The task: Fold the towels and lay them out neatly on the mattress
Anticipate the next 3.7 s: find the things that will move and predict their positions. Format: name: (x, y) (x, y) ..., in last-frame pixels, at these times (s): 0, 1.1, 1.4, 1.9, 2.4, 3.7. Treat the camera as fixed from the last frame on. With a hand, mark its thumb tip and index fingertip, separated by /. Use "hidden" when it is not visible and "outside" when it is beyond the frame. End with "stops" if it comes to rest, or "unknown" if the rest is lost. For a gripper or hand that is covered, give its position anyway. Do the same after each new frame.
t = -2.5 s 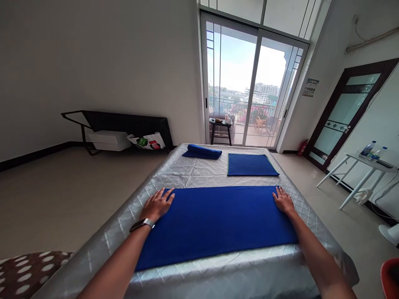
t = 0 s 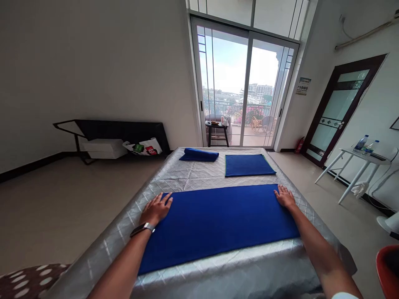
right hand: (275, 189)/(278, 184) (275, 189)/(278, 183) (259, 191)/(261, 183) (230, 207)/(234, 196) (279, 196)/(283, 190) (277, 206)/(282, 197)

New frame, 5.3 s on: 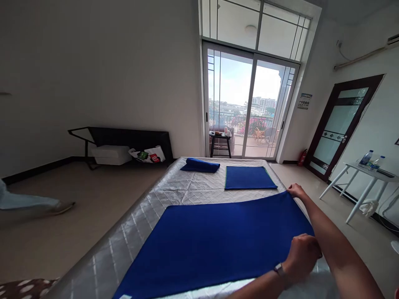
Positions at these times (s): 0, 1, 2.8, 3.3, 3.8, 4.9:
blue towel: (223, 243) (191, 248) (248, 246) (221, 247) (222, 249) outside
left hand: (320, 248)/(324, 252) (126, 287)/(127, 293) (190, 248)/(191, 232) (162, 271)/(168, 266) unknown
right hand: (285, 191)/(285, 192) (173, 206)/(168, 208) (260, 172)/(258, 171) (239, 274)/(233, 270) (261, 293)/(253, 291) (337, 259)/(321, 244)

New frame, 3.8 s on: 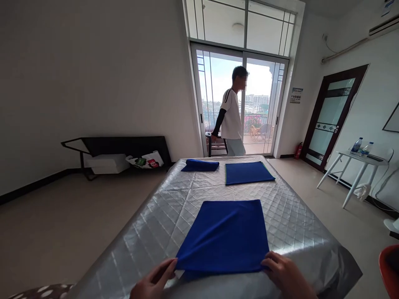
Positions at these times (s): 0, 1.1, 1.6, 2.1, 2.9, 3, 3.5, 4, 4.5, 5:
blue towel: (228, 235) (241, 259) (247, 227) (251, 231) (246, 154) (247, 165) (247, 171) stops
blue towel: (201, 165) (201, 165) (201, 165) (201, 165) (201, 165) (201, 165) (201, 165) (201, 165) (196, 165) (201, 198)
right hand: (266, 267)/(259, 266) (319, 221)/(308, 212) (319, 214)/(308, 201) unknown

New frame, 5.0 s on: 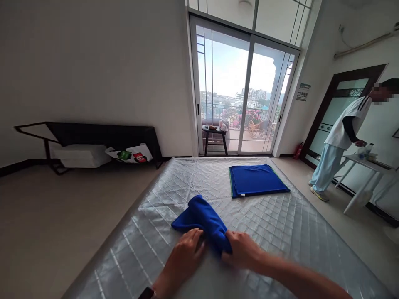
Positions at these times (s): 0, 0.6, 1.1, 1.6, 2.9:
blue towel: (203, 220) (246, 282) (244, 279) (245, 276) outside
left hand: (205, 238)/(205, 233) (271, 282)/(272, 269) (264, 280)/(266, 263) (266, 282)/(268, 273) (274, 298)/outside
right hand: (223, 246)/(224, 235) outside/(266, 287) (275, 286)/(268, 269) (280, 278)/(274, 271) (289, 275)/(277, 266)

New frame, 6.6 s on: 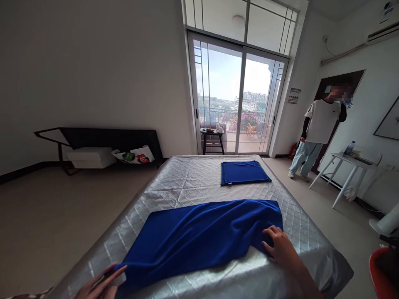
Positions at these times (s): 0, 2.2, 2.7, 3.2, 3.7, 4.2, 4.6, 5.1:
blue towel: (206, 235) (203, 184) (212, 220) (209, 236) stops
right hand: (264, 241)/(260, 235) (293, 177)/(288, 176) (287, 223)/(283, 227) (281, 221)/(278, 222) (220, 207)/(222, 198) (255, 201)/(256, 194) (268, 199)/(269, 193) (215, 210)/(216, 201)

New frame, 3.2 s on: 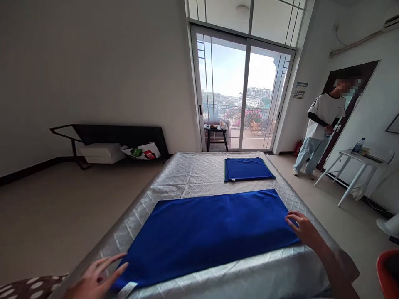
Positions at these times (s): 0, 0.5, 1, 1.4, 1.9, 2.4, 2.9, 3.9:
right hand: (285, 218)/(282, 219) (223, 202)/(225, 194) (259, 197)/(260, 191) (271, 195)/(272, 189) (218, 205)/(220, 196) (271, 195)/(274, 189) (228, 195)/(232, 187) (253, 194)/(256, 188)

